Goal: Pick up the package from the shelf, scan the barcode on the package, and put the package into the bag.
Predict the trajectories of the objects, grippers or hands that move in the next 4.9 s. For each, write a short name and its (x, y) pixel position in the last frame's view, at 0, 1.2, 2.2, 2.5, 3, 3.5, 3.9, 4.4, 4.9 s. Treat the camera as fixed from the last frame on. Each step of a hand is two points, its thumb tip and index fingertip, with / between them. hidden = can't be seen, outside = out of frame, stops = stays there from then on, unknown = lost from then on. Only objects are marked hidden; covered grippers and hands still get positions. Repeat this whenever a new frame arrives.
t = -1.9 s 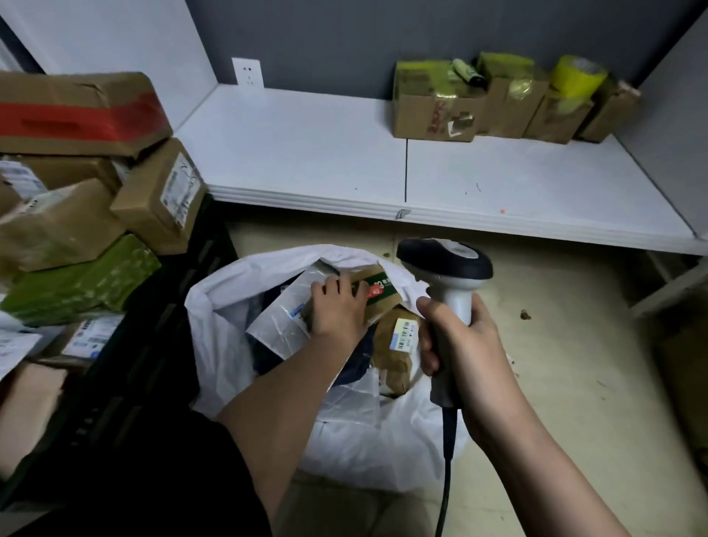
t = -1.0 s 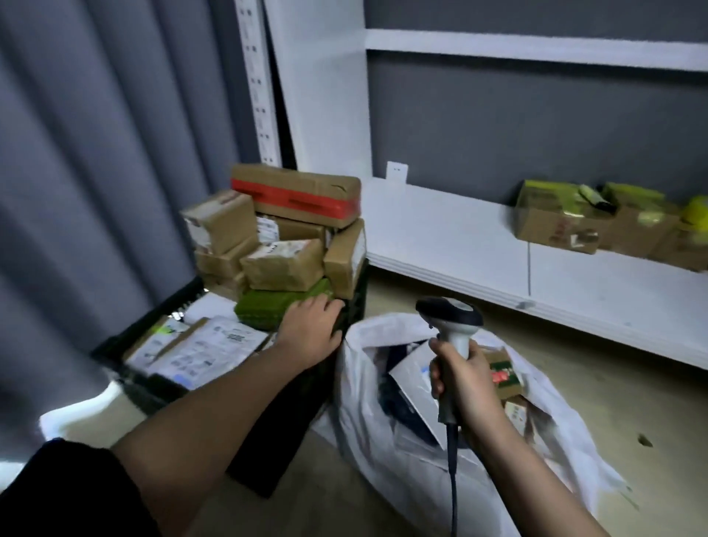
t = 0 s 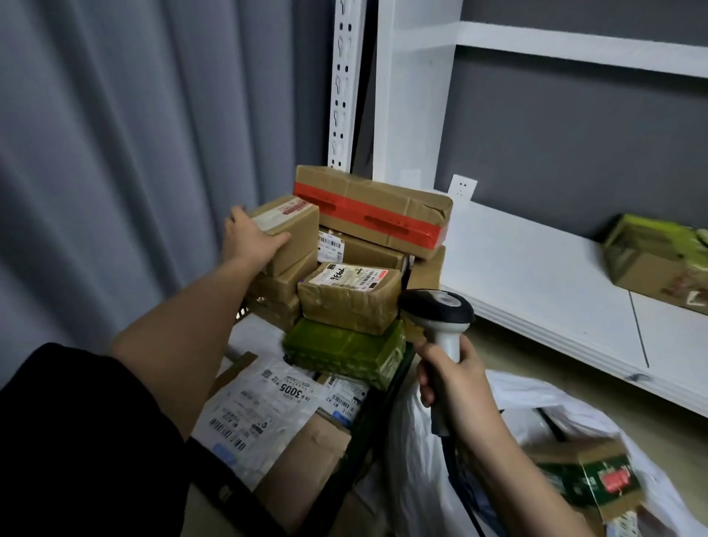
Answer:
handheld barcode scanner: (440, 333) outside (688, 500) (694, 518) outside outside outside outside outside
small cardboard box with printed tape: (283, 230) (609, 424) (461, 358) (455, 356) (453, 353) (501, 403) (530, 461) (526, 428) (519, 440)
left hand: (290, 232)/(243, 204) outside/(639, 475) (436, 382)/(412, 376) (430, 382)/(419, 370) (427, 377)/(416, 365) (458, 409)/(443, 399) (517, 493)/(457, 441) (524, 456)/(470, 431) (528, 501)/(493, 479)
right hand: (414, 341)/(424, 343) (686, 430)/(633, 403) (631, 488)/(637, 494) (632, 503)/(647, 515) outside outside outside outside outside

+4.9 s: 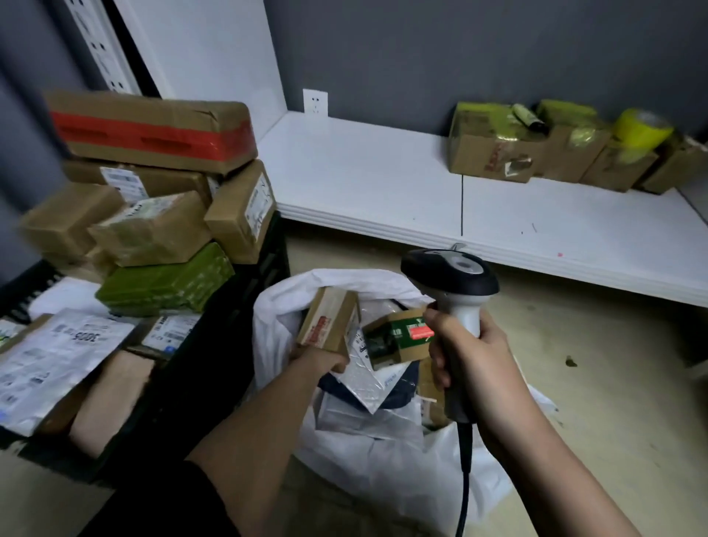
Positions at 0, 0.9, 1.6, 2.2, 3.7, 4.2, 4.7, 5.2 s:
handheld barcode scanner: (456, 310) (245, 288) (235, 292) (280, 292) (283, 284) (291, 282) (203, 315) (173, 348)
cardboard box marked 7936: (150, 228) (165, 230) (155, 223) (199, 258) (177, 234) (209, 269) (128, 257) (131, 259)
left hand: (352, 369)/(332, 362) (179, 260)/(156, 189) (160, 249)/(158, 205) (140, 341)/(87, 253) (182, 336)/(40, 266) (111, 322)/(137, 269) (130, 310)/(93, 286) (135, 307)/(103, 282)
right hand: (425, 312)/(434, 318) (216, 295)/(227, 301) (206, 300)/(218, 305) (208, 280)/(256, 275) (206, 285)/(270, 266) (198, 270)/(277, 256) (151, 332)/(196, 341) (114, 381)/(151, 356)

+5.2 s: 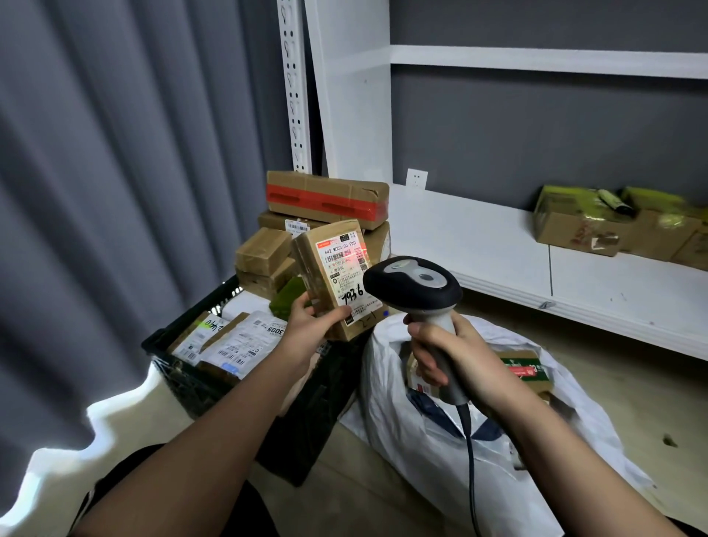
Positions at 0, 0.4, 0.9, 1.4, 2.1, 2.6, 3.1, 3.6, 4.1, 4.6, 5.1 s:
handheld barcode scanner: (427, 319) (430, 317) (503, 303) (638, 367) (623, 373) (516, 358) (386, 343) (385, 347) (423, 340) (508, 348) (526, 367)
cardboard box marked 7936: (338, 279) (342, 281) (382, 308) (503, 418) (513, 432) (481, 435) stops
white mailer marked 3005: (246, 342) (246, 342) (246, 342) (246, 342) (246, 342) (246, 342) (260, 344) (255, 343) (309, 330) (396, 359) (395, 332)
left hand: (350, 307)/(318, 292) (350, 311)/(324, 295) (371, 323)/(344, 314) (502, 428)/(492, 443) (483, 426)/(492, 438) (368, 375)/(373, 383) (250, 358)/(212, 334) (245, 353)/(194, 346) (272, 319)/(268, 311) (399, 304)/(393, 271) (359, 346)/(362, 329)
right hand: (406, 328)/(405, 324) (411, 327)/(407, 321) (479, 309)/(494, 302) (618, 355)/(637, 365) (602, 363)/(617, 372) (497, 359)/(507, 358) (370, 350)/(382, 343) (368, 352)/(383, 347) (394, 354)/(405, 348) (463, 356)/(486, 343) (481, 364)/(506, 353)

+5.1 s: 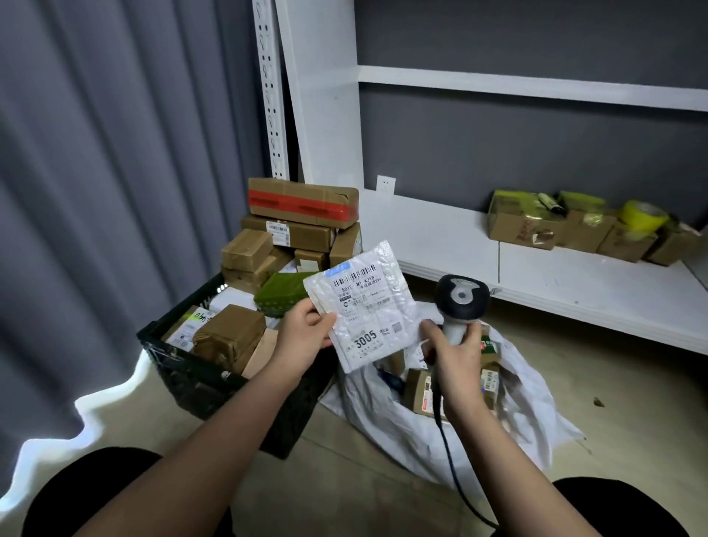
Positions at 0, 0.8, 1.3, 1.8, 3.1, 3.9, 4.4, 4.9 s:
handheld barcode scanner: (456, 322) (395, 328) (398, 328) (434, 323) (456, 331) (328, 322) (344, 316) (419, 314)
white mailer marked 3005: (362, 306) (328, 298) (328, 299) (353, 313) (417, 347) stops
taped brown box with white label: (230, 337) (230, 337) (230, 337) (230, 337) (230, 337) (233, 327) (213, 301) (351, 310)
left hand: (333, 315)/(335, 302) (305, 302)/(305, 296) (307, 302)/(307, 296) (333, 311)/(333, 306) (336, 330)/(334, 335) (253, 344)/(212, 317) (211, 291)/(203, 307) (309, 299)/(351, 323)
right hand: (424, 323)/(442, 314) (375, 335)/(388, 342) (381, 334)/(388, 337) (415, 323)/(422, 324) (442, 332)/(447, 331) (316, 327)/(324, 325) (329, 322)/(337, 323) (389, 304)/(402, 305)

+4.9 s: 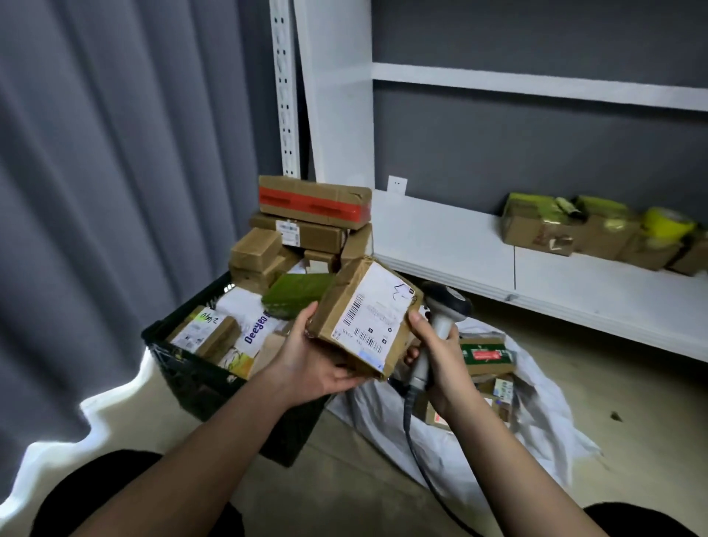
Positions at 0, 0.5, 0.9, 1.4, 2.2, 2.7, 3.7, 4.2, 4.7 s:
handheld barcode scanner: (439, 322) (457, 331) (481, 332) (473, 331) (400, 340) (411, 339) (627, 386) (585, 442) (633, 405)
large white woven bag: (459, 410) (459, 410) (459, 410) (459, 410) (459, 410) (459, 410) (459, 410) (455, 392) (475, 380)
taped brown box with white label: (366, 316) (388, 336) (398, 323) (370, 307) (320, 291) (331, 292) (546, 387) (518, 403) (511, 396)
left hand: (322, 303)/(365, 330) (346, 305)/(378, 350) (392, 364)/(379, 337) (355, 344)/(341, 317) (327, 327)/(284, 298) (335, 327)/(290, 298) (539, 413)/(537, 356) (508, 431)/(528, 376) (506, 422)/(534, 369)
right hand: (408, 311)/(420, 311) (440, 310)/(422, 310) (451, 307)/(470, 311) (448, 318)/(458, 315) (378, 350)/(383, 351) (392, 347)/(384, 341) (600, 385)/(611, 387) (560, 446)/(577, 449) (605, 405)/(622, 408)

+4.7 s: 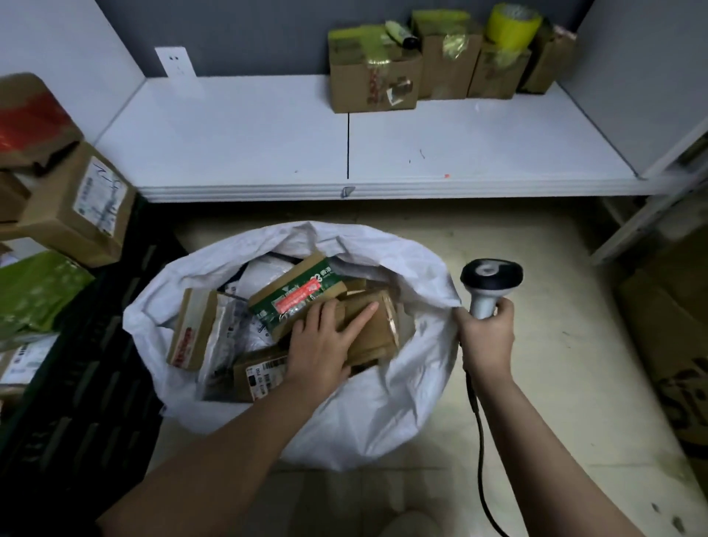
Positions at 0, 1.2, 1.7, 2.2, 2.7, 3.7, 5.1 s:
handheld barcode scanner: (486, 297) (482, 289) (561, 205) (588, 217) hidden outside outside
large white woven bag: (293, 343) (320, 339) (317, 313) (324, 326) (326, 333) (373, 305) (373, 305)
taped brown box with white label: (363, 327) (395, 325) stops
left hand: (353, 370)/(369, 295) (160, 370)/(164, 379) (62, 351)/(89, 355) (145, 385)/(130, 395) outside outside outside
right hand: (456, 309)/(476, 302) (452, 300)/(468, 294) (509, 225)/(537, 212) (551, 243)/(567, 230) unknown

